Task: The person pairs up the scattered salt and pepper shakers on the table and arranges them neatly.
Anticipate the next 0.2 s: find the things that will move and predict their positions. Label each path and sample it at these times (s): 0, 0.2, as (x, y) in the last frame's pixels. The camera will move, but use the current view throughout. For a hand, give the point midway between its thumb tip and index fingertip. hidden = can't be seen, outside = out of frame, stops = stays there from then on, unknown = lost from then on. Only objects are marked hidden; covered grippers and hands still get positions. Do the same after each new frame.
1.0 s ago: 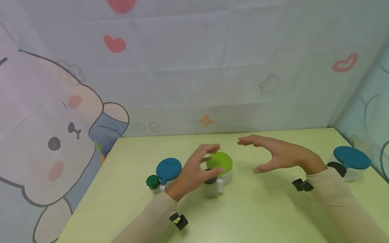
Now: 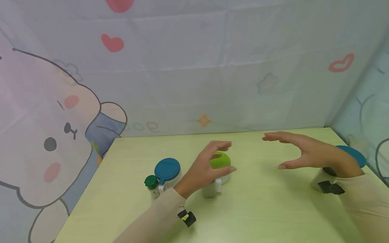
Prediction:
right hand: (266, 149) (274, 149)

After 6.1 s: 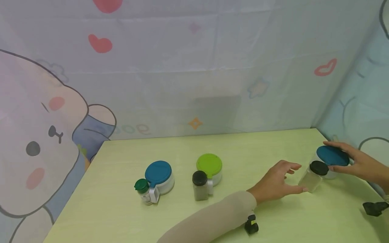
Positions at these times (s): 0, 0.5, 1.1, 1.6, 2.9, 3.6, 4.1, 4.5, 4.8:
left hand: (296, 174) (298, 173) (301, 172) (304, 172) (309, 170) stops

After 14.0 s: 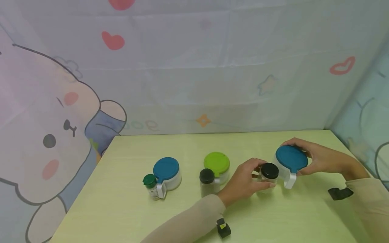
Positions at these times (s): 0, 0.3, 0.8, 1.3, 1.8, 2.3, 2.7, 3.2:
white seasoning pot with blue lid: (289, 164) (286, 165) (282, 166) (276, 167) (272, 167) (269, 168) stops
black-capped glass shaker of pale powder: (267, 178) (265, 179) (262, 181) (260, 183) stops
left hand: (266, 172) (264, 173) (261, 175) (259, 177) stops
right hand: (281, 157) (278, 158) (274, 159) (268, 160) (264, 160) (262, 162) stops

